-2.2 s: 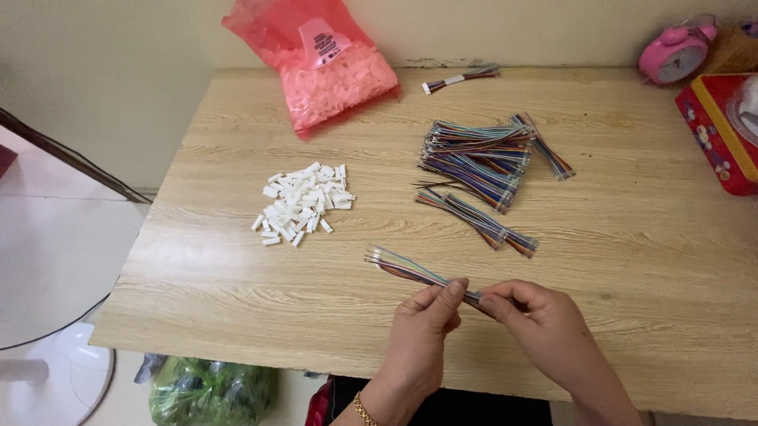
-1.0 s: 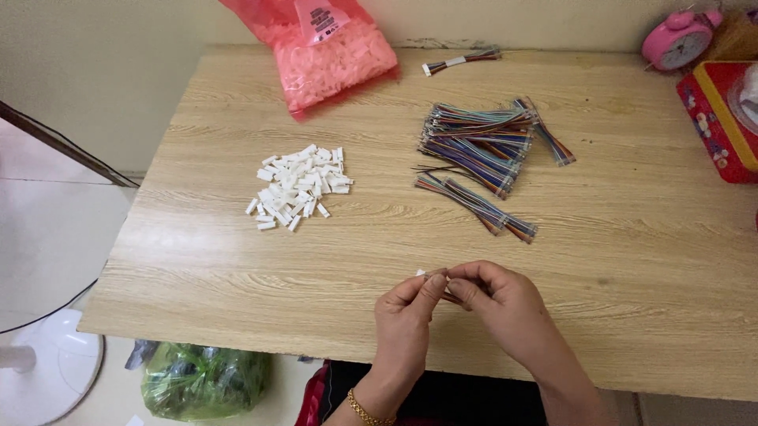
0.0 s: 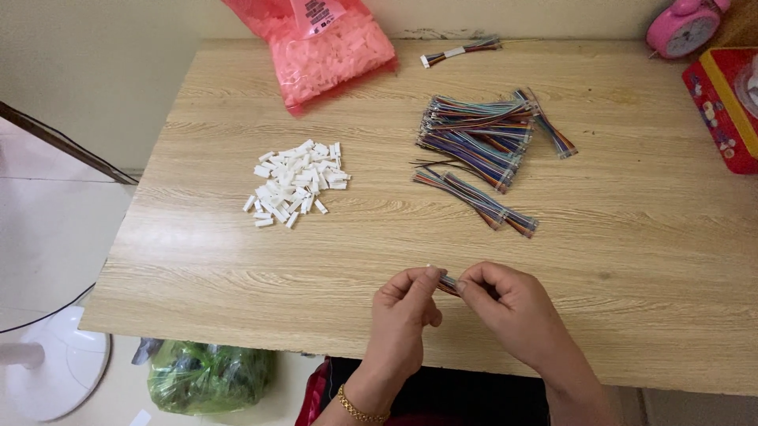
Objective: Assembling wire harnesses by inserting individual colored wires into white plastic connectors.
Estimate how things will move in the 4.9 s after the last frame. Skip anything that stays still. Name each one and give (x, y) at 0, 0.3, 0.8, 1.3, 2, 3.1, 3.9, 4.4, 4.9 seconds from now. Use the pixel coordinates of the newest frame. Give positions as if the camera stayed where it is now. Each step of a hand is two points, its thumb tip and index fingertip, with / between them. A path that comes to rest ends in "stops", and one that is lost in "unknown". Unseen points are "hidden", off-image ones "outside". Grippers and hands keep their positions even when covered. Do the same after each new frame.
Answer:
multicolored wire bundle with white connector: (454, 288) (453, 287) (454, 295) (456, 307) (464, 304) (462, 303) (469, 302) (480, 303) (480, 303)
left hand: (433, 272)/(442, 281) (421, 266)/(435, 287) (429, 273)/(437, 287) (432, 274)/(441, 288) (438, 291)/(444, 296) (436, 293)/(443, 293) (429, 288)/(441, 293) (433, 287)/(445, 294) (435, 291)/(445, 291)

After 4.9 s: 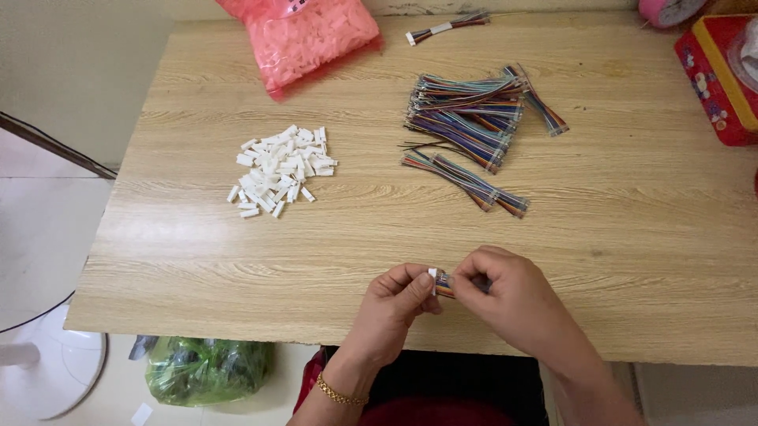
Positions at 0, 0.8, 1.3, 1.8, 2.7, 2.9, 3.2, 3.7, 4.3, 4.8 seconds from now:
multicolored wire bundle with white connector: (471, 286) (471, 288) (479, 288) (483, 291) (472, 279) (468, 276) (453, 280) (448, 282) (448, 273) (445, 262)
left hand: (426, 276)/(436, 276) (433, 282)/(442, 277) (437, 285)/(442, 274) (438, 286)/(444, 288) (431, 280)/(435, 284) (427, 279)/(431, 285) (419, 270)/(426, 276) (420, 274)/(426, 275) (419, 271)/(427, 271) (386, 272)/(379, 253)
right hand: (453, 283)/(460, 287) (456, 284)/(465, 285) (453, 283)/(462, 285) (457, 290)/(469, 291) (443, 280)/(456, 279) (441, 277)/(451, 277) (434, 276)/(444, 283) (432, 276)/(440, 282) (432, 264)/(438, 268) (476, 207)/(499, 185)

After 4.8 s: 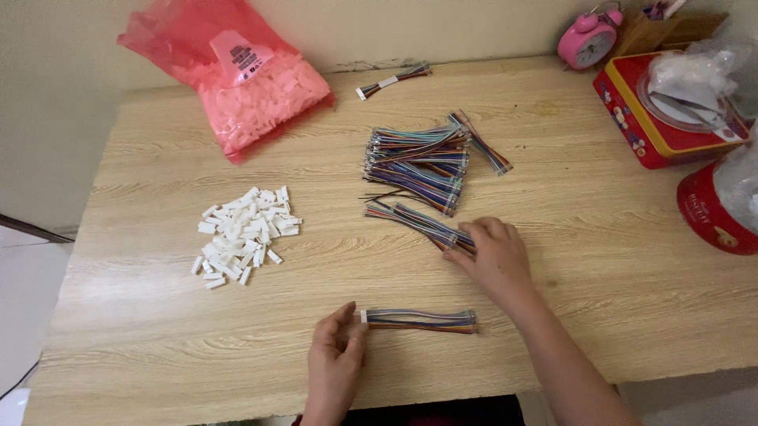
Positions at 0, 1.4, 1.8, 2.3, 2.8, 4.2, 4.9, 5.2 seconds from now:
multicolored wire bundle with white connector: (419, 319) (393, 352) stops
multicolored wire bundle: (411, 224) (560, 264) (517, 273) (618, 287) (446, 261) (420, 288) (417, 289) (414, 292)
left hand: (363, 328)/(354, 308) (483, 322)/(494, 320) (495, 324)/(494, 298) (412, 204)/(401, 185) (431, 291)/(435, 271) (457, 309)/(468, 312) (451, 306)/(463, 315) (458, 314)/(469, 319)
right hand: (445, 254)/(464, 230) (589, 285)/(599, 279) (554, 287)/(563, 280) (657, 342)/(669, 319) (516, 283)/(506, 275) (490, 304)/(482, 294) (481, 310)/(475, 301) (482, 311)/(478, 303)

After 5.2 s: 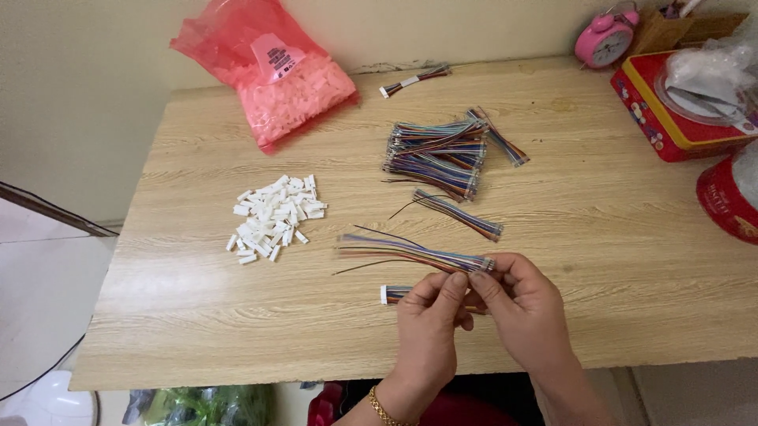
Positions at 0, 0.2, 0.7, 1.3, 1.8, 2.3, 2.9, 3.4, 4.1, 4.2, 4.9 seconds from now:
multicolored wire bundle: (417, 253) (418, 251) (417, 253) (422, 252) (422, 254) (432, 254) (434, 254) (460, 261) (450, 267) (447, 269) (459, 272)
left hand: (458, 275)/(468, 281) (452, 272)/(463, 284) (447, 272)/(458, 278) (450, 268)/(458, 274) (444, 265)/(448, 281) (435, 258)/(443, 264) (438, 259)/(442, 272) (393, 241)/(402, 242) (437, 267)/(438, 283) (438, 268)/(440, 282) (438, 269)/(445, 268)
right hand: (481, 274)/(477, 268) (479, 273)/(474, 268) (477, 276)/(475, 269) (483, 278)/(479, 271) (483, 279)/(479, 272) (492, 278)/(488, 273) (494, 279)/(490, 272) (520, 284)/(516, 279) (457, 275)/(452, 256) (454, 274)/(444, 263) (457, 279)/(451, 275)

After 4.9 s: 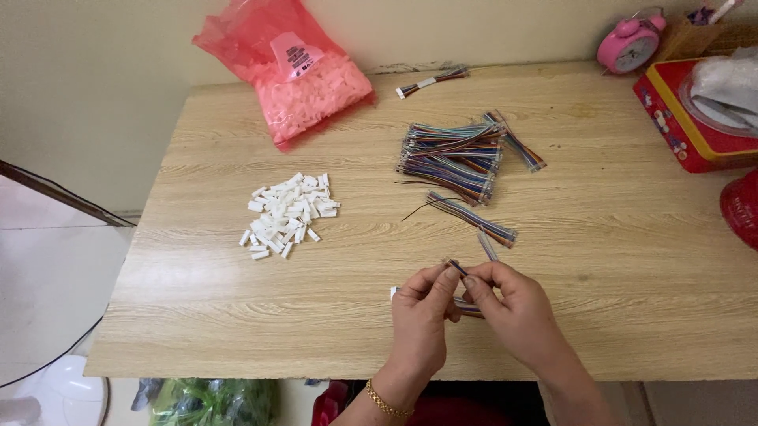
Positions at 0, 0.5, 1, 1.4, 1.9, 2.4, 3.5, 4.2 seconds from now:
multicolored wire bundle: (473, 277) (479, 283) (479, 287) (480, 289) (481, 291) (480, 293) (481, 316) (446, 299)
left hand: (451, 273)/(459, 273) (454, 276)/(463, 277) (453, 282)/(446, 289) (451, 277)/(454, 281) (449, 273)/(460, 275) (441, 273)/(457, 285) (435, 312)/(448, 313) (395, 299)/(406, 306)
right hand: (470, 283)/(464, 280) (476, 286)/(469, 283) (472, 289)/(473, 286) (474, 291)/(477, 289) (474, 293)/(472, 291) (477, 296)/(474, 297) (455, 320)/(458, 331) (412, 304)/(417, 305)

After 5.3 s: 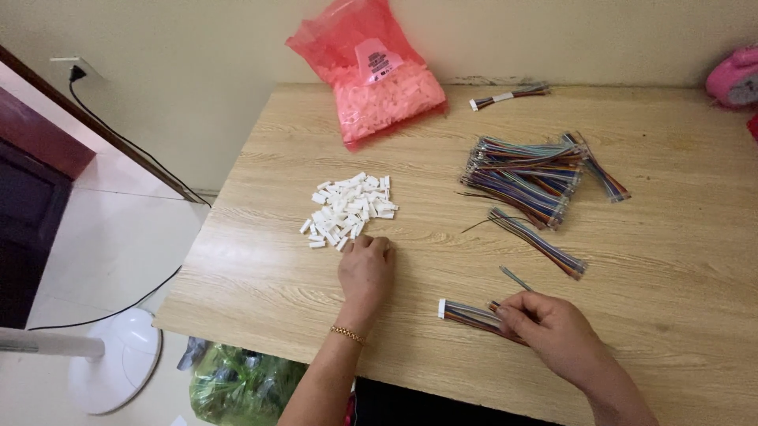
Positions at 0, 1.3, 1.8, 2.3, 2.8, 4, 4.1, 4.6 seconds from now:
multicolored wire bundle: (529, 315) (557, 318) (559, 321) (564, 323) (567, 325) stops
white plastic connector: hidden (472, 305) (476, 310) (474, 311) (474, 310) (484, 316) stops
left hand: (388, 247)/(384, 242) (463, 309)/(471, 288) (466, 311)/(477, 293) (468, 313)/(476, 296) (468, 313)/(475, 295) (481, 322)/(487, 303) stops
right hand: (501, 309)/(498, 317) (498, 323)/(502, 329) (494, 327)/(506, 329) (495, 326)/(507, 330) (496, 325)/(509, 332) stops

